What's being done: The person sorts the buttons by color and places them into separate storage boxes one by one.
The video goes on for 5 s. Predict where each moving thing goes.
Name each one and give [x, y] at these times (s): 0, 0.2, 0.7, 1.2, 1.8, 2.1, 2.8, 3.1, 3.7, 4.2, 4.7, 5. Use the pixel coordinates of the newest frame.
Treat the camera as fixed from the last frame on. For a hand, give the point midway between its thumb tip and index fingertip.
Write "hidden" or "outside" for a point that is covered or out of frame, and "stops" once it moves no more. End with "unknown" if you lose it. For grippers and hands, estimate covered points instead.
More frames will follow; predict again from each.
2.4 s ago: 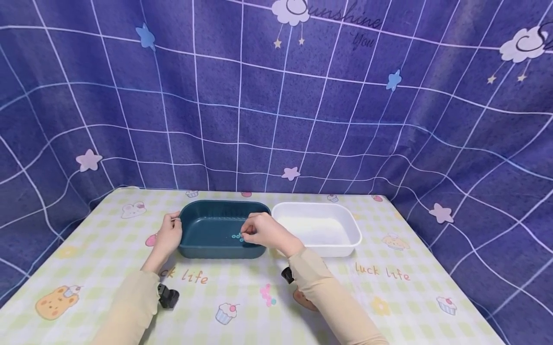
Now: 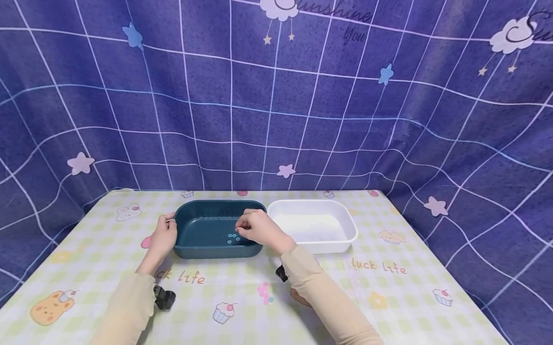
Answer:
right hand: [230, 230] [234, 230] [245, 233] [249, 242] [258, 254] [259, 264] [260, 285] [260, 289] [261, 296] [266, 298] stops

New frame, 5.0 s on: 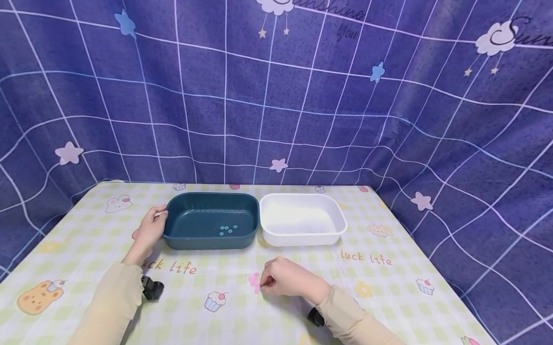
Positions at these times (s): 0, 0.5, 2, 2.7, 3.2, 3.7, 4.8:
teal button: [261, 287] [261, 283] [249, 240] [240, 228] [238, 224] [239, 222] [236, 234]
right hand: [257, 289] [258, 284] [246, 241] [236, 230] [233, 226] stops

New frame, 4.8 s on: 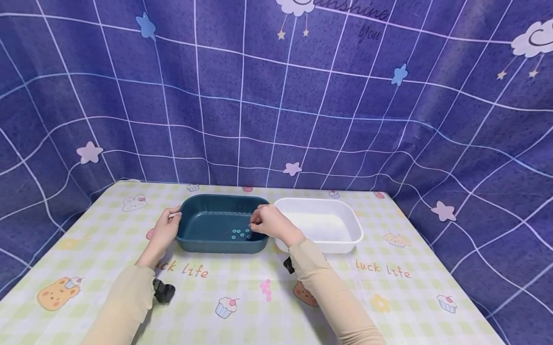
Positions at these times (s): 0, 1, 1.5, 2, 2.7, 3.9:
right hand: [245, 225] [245, 224] [249, 230] [252, 239] [257, 252] [259, 268]

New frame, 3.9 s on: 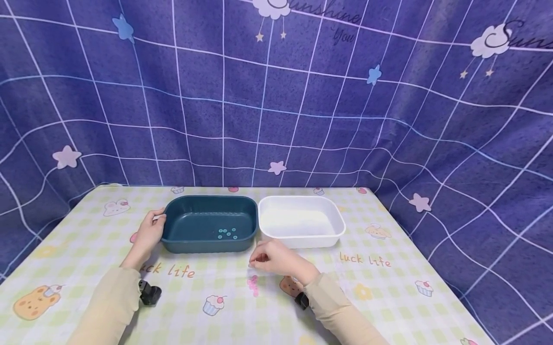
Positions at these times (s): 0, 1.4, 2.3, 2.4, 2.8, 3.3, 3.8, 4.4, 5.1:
pink button: [256, 277] [256, 277] [254, 276] [254, 276] [252, 274] [249, 275] [250, 274] [251, 267] [254, 255]
right hand: [245, 266] [251, 278] [248, 278] [248, 278] [249, 276] [245, 278] [246, 277] [246, 270] [250, 256]

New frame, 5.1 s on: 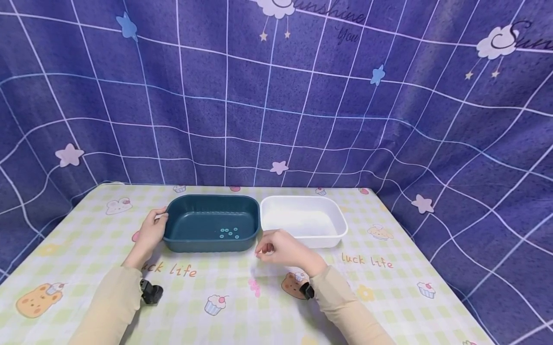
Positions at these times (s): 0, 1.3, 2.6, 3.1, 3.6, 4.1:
pink button: [257, 255] [274, 225] [291, 216] [293, 218] stops
right hand: [252, 256] [269, 227] [285, 217] [288, 219] stops

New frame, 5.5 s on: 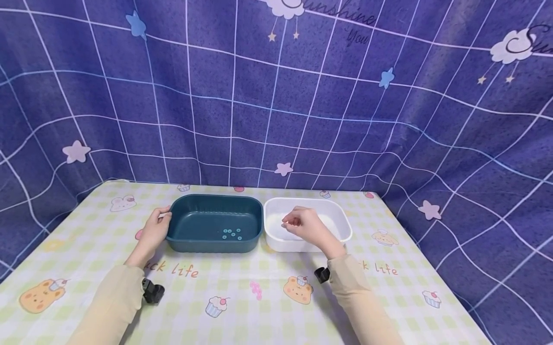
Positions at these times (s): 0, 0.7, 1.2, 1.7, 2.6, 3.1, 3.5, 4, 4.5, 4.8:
right hand: [278, 224] [266, 237] [260, 247] [255, 258] [249, 267] [251, 273] [251, 279] [252, 285] stops

